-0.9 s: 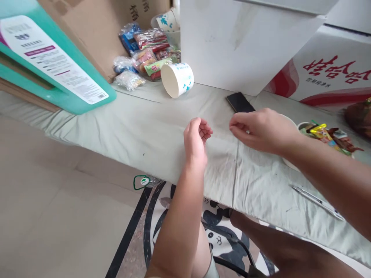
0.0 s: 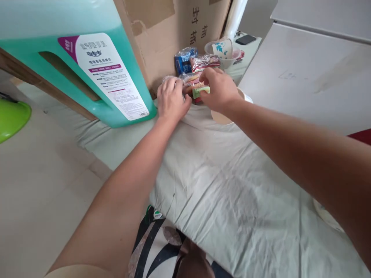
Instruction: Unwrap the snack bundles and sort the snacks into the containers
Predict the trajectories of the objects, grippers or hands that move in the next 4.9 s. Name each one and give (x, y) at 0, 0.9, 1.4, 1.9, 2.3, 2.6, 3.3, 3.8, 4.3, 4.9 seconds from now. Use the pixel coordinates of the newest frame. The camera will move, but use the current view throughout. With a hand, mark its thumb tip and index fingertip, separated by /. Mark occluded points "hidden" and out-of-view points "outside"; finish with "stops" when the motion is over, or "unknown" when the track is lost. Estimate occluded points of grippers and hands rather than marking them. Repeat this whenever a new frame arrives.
white paper cup with blue leaf print: (231, 111) (231, 111) (231, 111) (231, 111) (256, 169) (284, 130) (280, 125) stops
bundle of red and green wafer packets: (200, 93) (224, 123) (224, 123) (224, 123) (224, 123) (224, 123) (211, 125) (221, 151) outside outside
wrapped bundle of blue snack packets: (185, 61) (185, 61) (183, 72) (175, 87) stops
wrapped bundle of short red and green snacks: (205, 63) (203, 77) (202, 84) (200, 96) (201, 91) stops
wrapped bundle of blue and white snacks: (168, 82) (169, 84) (171, 96) (177, 123) (180, 118) (177, 119) (176, 120) (174, 123) (187, 128) (187, 128)
wrapped bundle of pink-brown snacks: (190, 81) (195, 85) (195, 99) (202, 119) (201, 116) (200, 116) (200, 117) (201, 116) (200, 111) (200, 111)
wrapped bundle of orange and yellow snacks: hidden hidden hidden (216, 110) (221, 102) stops
left hand: (187, 99)/(189, 86) (196, 95)/(187, 74) (196, 107)/(190, 96) (200, 133)/(189, 116) (199, 135)/(192, 115) (198, 135)/(192, 115) (199, 139)/(202, 117) (202, 137)/(209, 124) outside/(349, 220) outside

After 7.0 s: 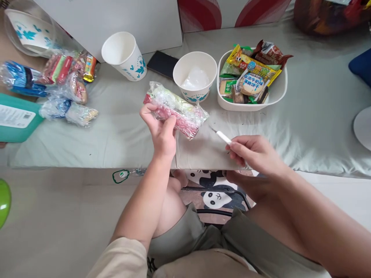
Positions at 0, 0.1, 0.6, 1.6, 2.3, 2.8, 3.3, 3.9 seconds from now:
bundle of red and green wafer packets: (176, 111) (180, 114) (201, 140) (212, 131) (211, 137) (213, 140) (211, 139) (198, 140)
clear plastic wrap sheet: hidden hidden hidden (212, 132) (205, 149) (206, 158) (197, 148) (216, 143)
white utility knife: (226, 140) (238, 130) (255, 127) stops
left hand: (175, 112)/(157, 103) (177, 111)/(157, 102) (190, 125)/(186, 125) (184, 125)/(184, 125) (175, 150)/(178, 152) (179, 153)/(178, 149) (177, 105)/(178, 114) (200, 125)/(204, 124)
right hand: (227, 144)/(230, 155) (237, 138)/(237, 144) (226, 149)/(220, 133) (236, 137)/(236, 120) (226, 171)/(226, 173) (238, 142)/(237, 125) (234, 140)/(232, 119) (206, 146)/(195, 132)

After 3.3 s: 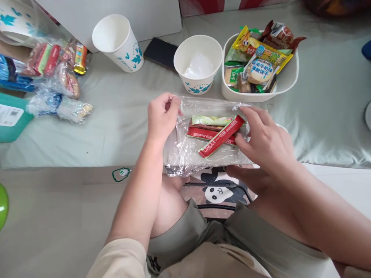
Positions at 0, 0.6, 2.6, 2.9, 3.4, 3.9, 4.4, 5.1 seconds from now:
bundle of red and green wafer packets: (216, 133) (203, 134) outside outside (252, 71) (256, 52) (261, 56) (248, 67)
clear plastic wrap sheet: (200, 143) (222, 134) stops
left hand: (178, 97)/(180, 107) (205, 117)/(209, 116) (187, 106)/(199, 111) (204, 116)/(208, 117) (208, 116)/(210, 119) (209, 116)/(210, 120) stops
right hand: (240, 133)/(238, 111) (211, 140)/(198, 126) (295, 95)/(292, 70) (292, 52)/(323, 8) (256, 85)/(260, 69) (265, 75)/(262, 57) (272, 66)/(261, 40) (261, 71)/(252, 69)

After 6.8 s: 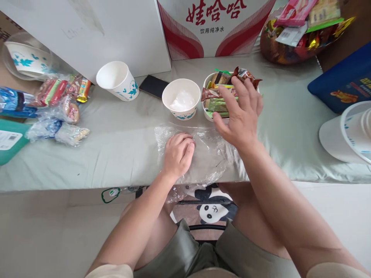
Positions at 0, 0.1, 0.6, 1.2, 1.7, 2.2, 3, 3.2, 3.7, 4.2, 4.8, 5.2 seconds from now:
clear plastic wrap sheet: (203, 158) (203, 158) (203, 158) (192, 160) (190, 161) (188, 152) (185, 154) (184, 155) (180, 157) (185, 154) (178, 149) (183, 144)
left hand: (193, 142)/(196, 147) (192, 142)/(196, 147) (189, 143)/(194, 147) (174, 152)/(175, 155) (180, 165)/(185, 167) (201, 165)/(200, 149) (153, 134)/(144, 133) (146, 136)/(130, 137) (150, 134)/(143, 132) (137, 127)/(136, 127) (151, 130)/(145, 133) (140, 130)/(131, 126)
right hand: (215, 113)/(216, 90) (212, 109)/(213, 90) (212, 152)/(208, 136) (213, 149)/(212, 134) (211, 139)/(206, 138) (223, 138)/(217, 137) (223, 144)/(223, 135) (218, 141)/(227, 120) (217, 137)/(224, 139) unknown

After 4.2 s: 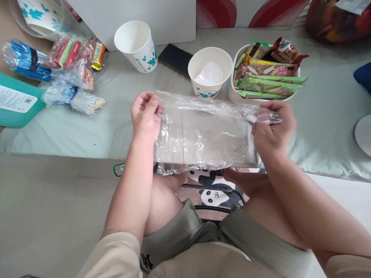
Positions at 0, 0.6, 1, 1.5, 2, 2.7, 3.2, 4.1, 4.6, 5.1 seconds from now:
clear plastic wrap sheet: (206, 131) (200, 125) (202, 123) (205, 126) (196, 122) (219, 106) (224, 113) (211, 129) (216, 128) (209, 142)
left hand: (159, 96)/(155, 98) (171, 104)/(164, 106) (160, 100)/(150, 96) (169, 145)/(176, 147) (231, 155)/(229, 146) (222, 145)/(224, 147) (219, 145)/(220, 151) (211, 155)/(202, 142) (184, 135)/(181, 120) (167, 141)/(160, 136)

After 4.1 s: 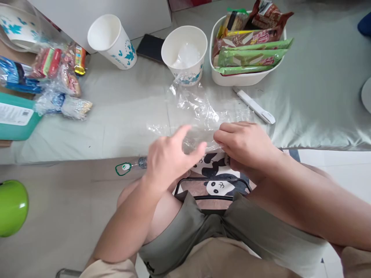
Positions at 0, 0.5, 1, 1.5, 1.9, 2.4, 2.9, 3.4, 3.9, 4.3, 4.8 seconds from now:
clear plastic wrap sheet: (194, 116) (199, 115) (191, 129) (193, 133) (193, 129) (196, 122) (196, 121) (197, 120) (193, 116) (192, 110) (193, 110)
left hand: (195, 142)/(187, 130) (166, 125)/(161, 111) (151, 135)/(144, 130) (164, 115)/(160, 111) (159, 97)/(156, 92) (196, 165)/(193, 156) (167, 138)/(165, 138) (159, 123)/(154, 128) (152, 118)/(151, 123) (155, 127)/(148, 111) (150, 123)/(145, 113)
right hand: (223, 137)/(221, 144) (216, 149)/(215, 148) (227, 143)/(244, 146) (230, 150)/(247, 155) (234, 157)/(250, 162) (232, 148)/(244, 153) (225, 136)/(242, 129) (229, 115)/(240, 101) (228, 107)/(233, 79) (232, 105)/(237, 77) (239, 97)/(235, 87)

